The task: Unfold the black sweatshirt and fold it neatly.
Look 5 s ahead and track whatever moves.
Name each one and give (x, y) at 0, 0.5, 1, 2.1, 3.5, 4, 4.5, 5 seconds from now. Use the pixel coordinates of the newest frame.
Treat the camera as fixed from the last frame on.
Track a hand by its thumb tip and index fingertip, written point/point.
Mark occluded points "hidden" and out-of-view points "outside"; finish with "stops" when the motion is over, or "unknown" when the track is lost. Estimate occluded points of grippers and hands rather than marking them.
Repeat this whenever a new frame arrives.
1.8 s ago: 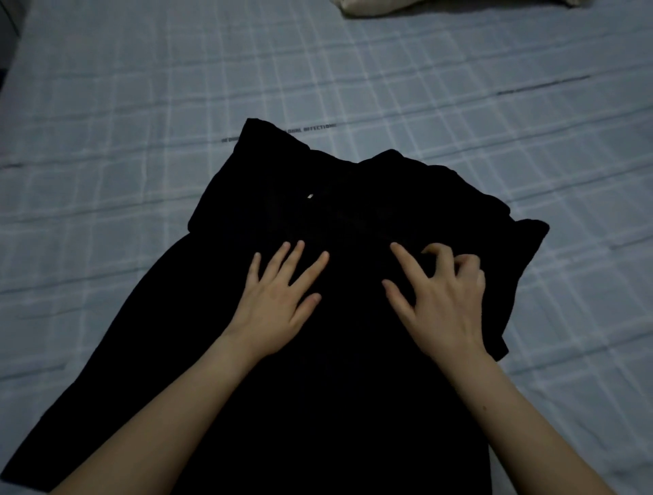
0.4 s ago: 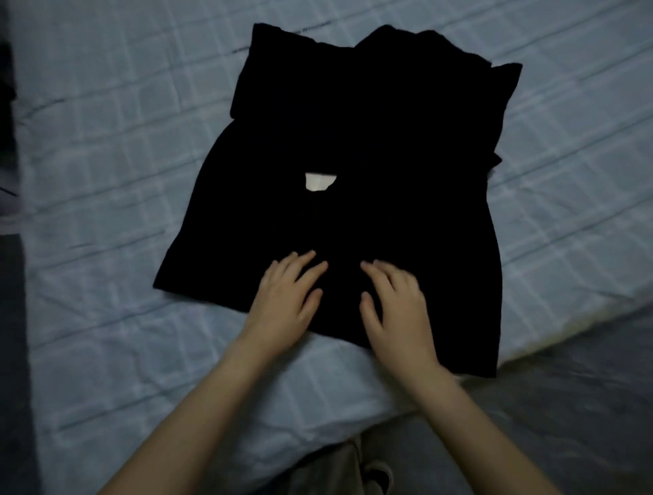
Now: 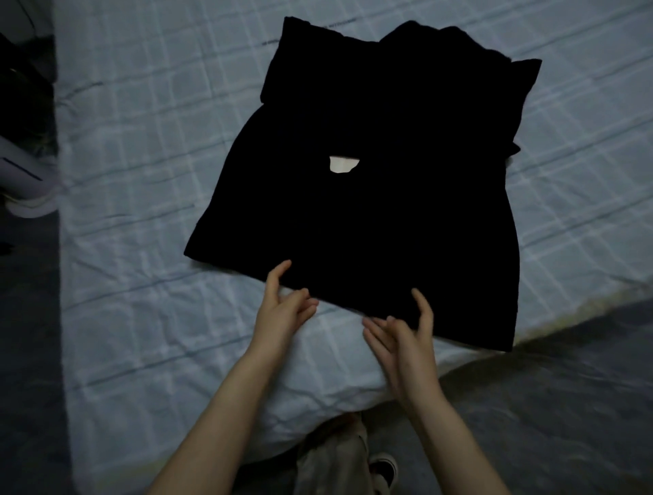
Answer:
black sweatshirt: (377, 184) (379, 174) (403, 86) (392, 99) (400, 99) (396, 87) (383, 87) (399, 86)
left hand: (304, 290)/(295, 262) (302, 252)/(276, 219) (342, 102)/(313, 49) (370, 74)/(366, 52) (342, 91)/(339, 76) (281, 98)/(262, 68) (282, 92)/(252, 68) (305, 59)/(281, 33)
right hand: (388, 320)/(405, 291) (432, 284)/(473, 272) (486, 122)/(556, 74) (435, 94)/(437, 71) (394, 101)/(396, 80) (397, 103)/(398, 83) stops

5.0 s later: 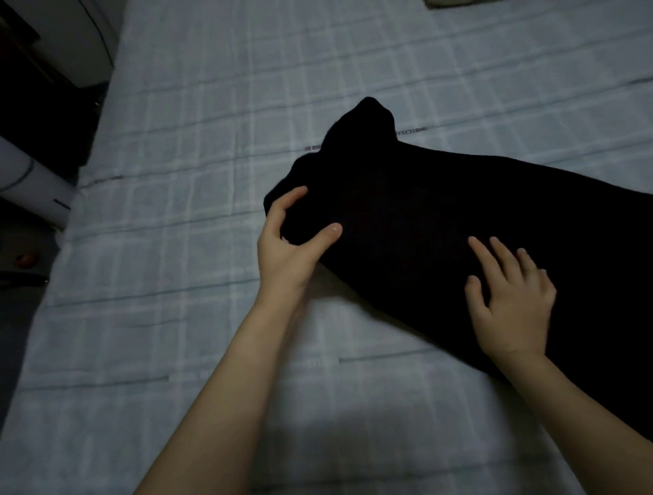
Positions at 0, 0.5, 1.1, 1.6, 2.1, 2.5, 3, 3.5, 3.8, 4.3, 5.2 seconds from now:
black sweatshirt: (474, 260) (612, 276) outside outside (640, 304) (593, 307) (576, 295) (575, 294) (597, 300) (649, 360) hidden
left hand: (340, 228)/(311, 190) (597, 314)/(644, 231) outside outside (647, 258)/(637, 222) (589, 301)/(573, 251) (560, 294)/(559, 248) (558, 292)/(558, 245) (551, 270)/(539, 226) (633, 377)/(520, 281) unknown
right hand: (474, 275)/(478, 239) (606, 365)/(635, 320) outside outside (650, 294)/(645, 248) (642, 311)/(651, 271) (613, 311)/(623, 275) (607, 311)/(617, 272) (631, 307)/(643, 271) outside unknown

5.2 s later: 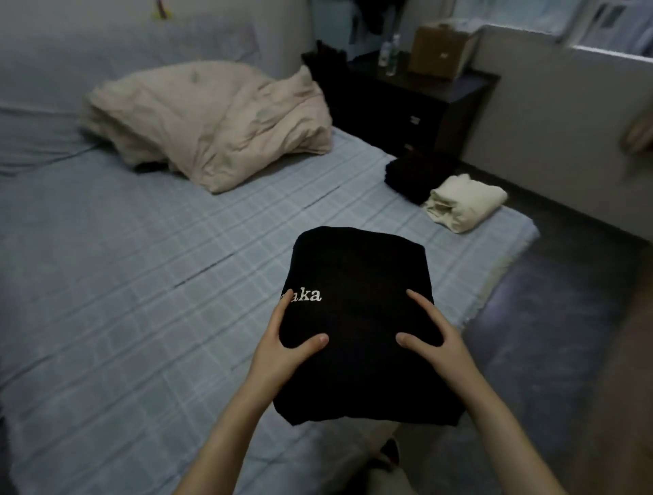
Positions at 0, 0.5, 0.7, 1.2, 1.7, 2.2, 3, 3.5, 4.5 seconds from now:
black sweatshirt: (359, 327) (462, 327) (537, 303) (585, 230) (580, 161) (589, 135) (490, 125) (428, 154) (414, 169)
left hand: (328, 336)/(292, 285) (429, 320)/(403, 270) (509, 293)/(479, 249) (572, 218)/(531, 195) (562, 156)/(533, 140) (584, 130)/(547, 125) (489, 129)/(461, 129) (428, 160)/(408, 156) (415, 174)/(402, 167)
right hand: (397, 338)/(406, 291) (496, 341)/(516, 305) (571, 318)/(592, 285) (610, 241)/(622, 214) (601, 166)/(611, 143) (600, 135)/(597, 116) (498, 123)/(489, 110) (435, 156)/(428, 145) (418, 169)/(408, 159)

